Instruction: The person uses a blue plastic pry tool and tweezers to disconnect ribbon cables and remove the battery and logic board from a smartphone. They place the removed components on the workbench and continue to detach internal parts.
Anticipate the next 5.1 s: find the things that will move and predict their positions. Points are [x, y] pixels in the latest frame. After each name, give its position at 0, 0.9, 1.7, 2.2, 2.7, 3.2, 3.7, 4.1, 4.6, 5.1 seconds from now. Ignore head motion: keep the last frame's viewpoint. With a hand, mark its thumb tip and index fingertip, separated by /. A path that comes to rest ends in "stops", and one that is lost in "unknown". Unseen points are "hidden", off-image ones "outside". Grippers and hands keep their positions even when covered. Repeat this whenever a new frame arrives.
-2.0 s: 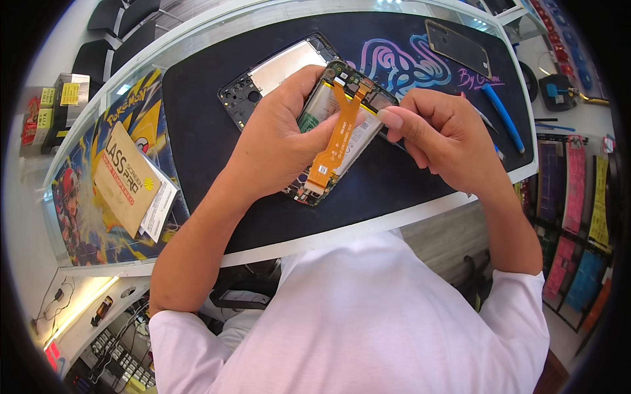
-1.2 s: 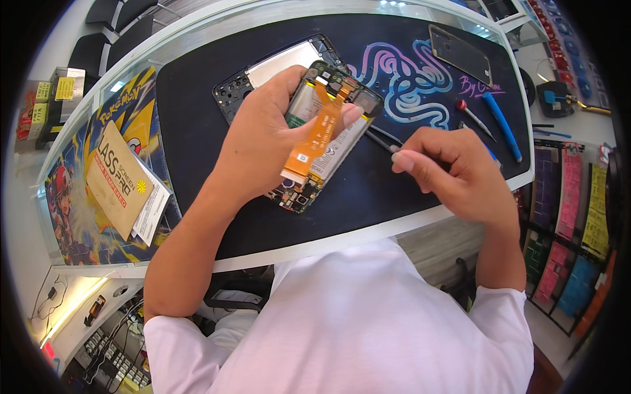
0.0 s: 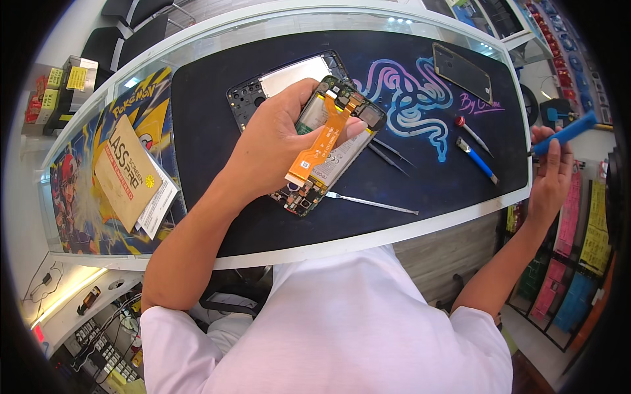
blue electric screwdriver: [563, 135] [440, 45] [494, 43] [422, 19] [413, 20] [394, 29] [396, 28] [397, 27] [402, 25] [405, 23]
orange ribbon cable with black module: [323, 140] [326, 136] [330, 134] [343, 131] [346, 126] [350, 124] stops
left hand: [365, 130]/[334, 121] [363, 128]/[329, 124] [365, 126]/[332, 122] [366, 127]/[335, 116] [351, 124]/[335, 115] [362, 131]/[339, 117] [353, 127]/[340, 111] unknown
right hand: [556, 140]/[553, 124] [468, 43]/[414, 6] [458, 60]/[438, 16] [380, 54]/[366, 11] [351, 62]/[369, 17] [350, 76]/[338, 40] [353, 75]/[335, 40] [357, 74]/[339, 34] [359, 71]/[342, 28] [365, 69]/[348, 22]

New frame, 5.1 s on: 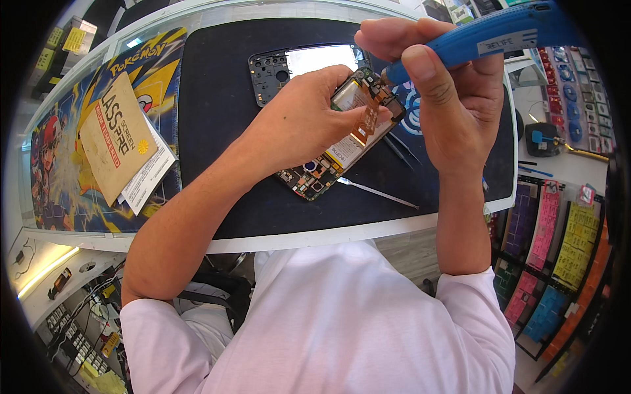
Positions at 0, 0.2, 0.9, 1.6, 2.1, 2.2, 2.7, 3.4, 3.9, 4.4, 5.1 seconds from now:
opened smartphone with exposed battery: [339, 135] [339, 135] [353, 145] [339, 136] [339, 141] [336, 143] [325, 155] [327, 154] [326, 154] [323, 154] [328, 155]
blue electric screwdriver: [475, 38] [481, 39] [471, 52] [425, 98] [428, 114] stops
orange ribbon cable with black module: [371, 113] [369, 114] [361, 145] [351, 127] [345, 122] [348, 123] [355, 129] [362, 111] [370, 90] [397, 66] [479, 95]
left hand: [380, 119]/[359, 106] [386, 118]/[358, 104] [392, 149]/[388, 106] [378, 127]/[358, 105] [387, 132]/[369, 98] [387, 137]/[372, 101] [382, 150]/[358, 115] [380, 146]/[372, 100] [377, 144]/[373, 100] [374, 144]/[361, 100] [363, 140]/[365, 107]
right hand: [423, 63]/[416, 19] [436, 62]/[428, 19] [458, 49]/[450, 40] [427, 118]/[434, 98] [410, 142]/[409, 115] [409, 144]/[405, 119] [399, 155]/[390, 128] [405, 150]/[394, 125] [404, 138]/[404, 119] [426, 119]/[426, 98] [498, 114]/[489, 108]

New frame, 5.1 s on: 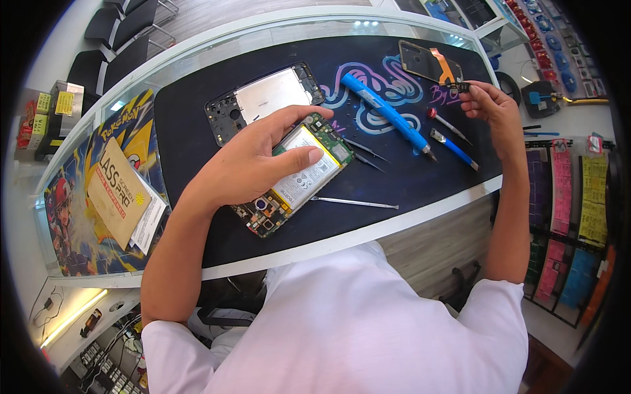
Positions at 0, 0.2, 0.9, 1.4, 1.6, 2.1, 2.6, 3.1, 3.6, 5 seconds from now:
opened smartphone with exposed battery: [292, 176] [294, 175] [293, 181] [294, 180] [294, 180] [289, 167] [300, 156] [304, 149] [302, 150] [296, 151]
thin metal pry tool: [355, 202] [355, 202] [355, 202] [355, 202] [355, 202] [358, 189] [438, 121] [415, 117] [411, 124] [356, 111]
orange ribbon cable with black module: [447, 72] [441, 75] [433, 76] stops
small green circuit board: [330, 139] [333, 138] [332, 139] [337, 140] [337, 140] [330, 123] [326, 109] [324, 100] [322, 99] [318, 98]
left hand: [318, 155]/[320, 121] [317, 154]/[327, 119] [317, 155]/[326, 122] [320, 154]/[331, 119] [317, 155]/[327, 121] [316, 134]/[325, 100] [319, 133]/[318, 89] [318, 127]/[310, 81] [316, 126]/[309, 81] [315, 121]/[306, 80]
right hand: [472, 86]/[463, 82] [465, 94]/[459, 91] [357, 159]/[341, 138] [381, 151]/[368, 137] [388, 158]/[383, 144] [374, 196]/[374, 187] [452, 119]/[449, 101] [460, 117]/[430, 107] [420, 108]/[396, 106] [377, 107]/[383, 98]

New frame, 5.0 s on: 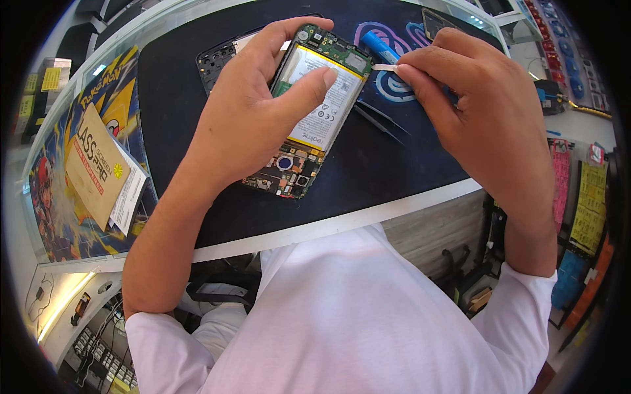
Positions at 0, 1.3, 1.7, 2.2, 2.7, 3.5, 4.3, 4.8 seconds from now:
opened smartphone with exposed battery: [308, 111] [317, 122] [315, 115] [318, 106] [322, 104] [323, 106] [325, 109] [324, 113]
thin metal pry tool: [392, 68] [434, 77] [439, 67] [410, 77] [402, 81] [395, 80] [398, 85] [459, 59]
small green circuit board: [339, 51] [356, 69] [352, 60] [352, 54] [352, 57] [352, 59] [358, 63] [359, 66]
left hand: [336, 76]/[324, 31] [349, 95]/[345, 42] [346, 87]/[341, 36] [340, 85]/[337, 27] [334, 92]/[337, 22] [335, 92]/[337, 26] [341, 96]/[344, 33] [342, 99]/[346, 38]
right hand: [410, 69]/[416, 61] [404, 83]/[405, 75] [402, 72]/[403, 60] [432, 88]/[419, 70] [432, 93]/[425, 77] [423, 87]/[418, 78] [422, 89]/[420, 81] [437, 60]/[427, 52]

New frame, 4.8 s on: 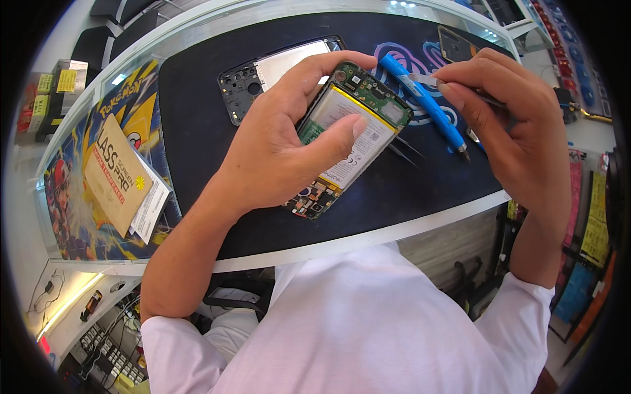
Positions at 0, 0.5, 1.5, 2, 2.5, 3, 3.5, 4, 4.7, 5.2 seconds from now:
opened smartphone with exposed battery: [343, 141] [344, 142] [342, 152] [345, 152] [344, 152] [346, 156] [345, 160] [346, 164] [334, 178] [335, 182]
thin metal pry tool: [473, 94] [428, 87] [390, 105] [395, 107] [394, 110] [395, 119] [395, 124] [399, 132] [391, 148] [396, 155]
small green circuit board: [378, 95] [378, 96] [377, 109] [381, 111] [380, 110] [382, 118] [383, 124] [385, 132] [381, 148] [384, 158]
left hand: [360, 128]/[365, 64] [359, 129]/[366, 64] [362, 137]/[371, 78] [363, 138]/[373, 79] [359, 140]/[369, 80] [364, 146]/[374, 85] [365, 154]/[377, 94] [366, 160]/[382, 101] [360, 172]/[372, 117] [361, 179]/[380, 126]
right hand: [452, 90]/[443, 81] [441, 94]/[431, 84] [404, 104]/[405, 96] [409, 111]/[410, 104] [418, 108]/[415, 99] [409, 121]/[409, 116] [427, 131]/[417, 125] [419, 133]/[413, 130] [422, 145]/[416, 150] [403, 153]/[410, 151]

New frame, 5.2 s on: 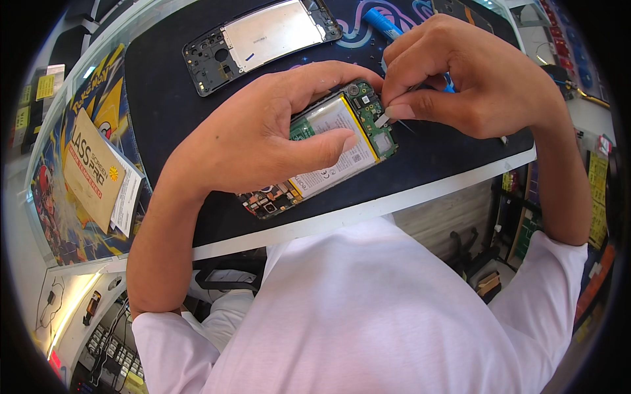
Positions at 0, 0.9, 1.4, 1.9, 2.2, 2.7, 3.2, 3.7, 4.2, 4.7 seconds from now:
opened smartphone with exposed battery: [317, 151] [319, 150] [319, 153] [315, 145] [313, 137] [321, 128] [320, 134] [317, 130] [333, 133] [328, 139]
thin metal pry tool: [386, 117] [411, 96] [414, 99] [404, 95] [428, 110] [430, 125] [423, 94] [418, 83] [434, 80] [377, 12]
small green circuit board: [373, 120] [372, 119] [373, 123] [371, 116] [370, 104] [369, 82] [365, 77] [359, 70] [371, 74] [325, 51]
left hand: [347, 146]/[366, 85] [340, 145]/[359, 86] [343, 149]/[359, 90] [343, 133]/[362, 83] [347, 121]/[360, 67] [341, 117]/[355, 51] [342, 123]/[355, 52] [342, 124]/[345, 51] [355, 135]/[353, 66] [352, 73]/[356, 92]
right hand: [395, 114]/[402, 112] [396, 116]/[401, 116] [403, 123]/[404, 120] [415, 103]/[419, 94] [391, 149]/[412, 103] [386, 121]/[404, 101] [371, 91]/[376, 59] [365, 91]/[377, 68] [378, 96]/[386, 72] [341, 41]/[336, 32]

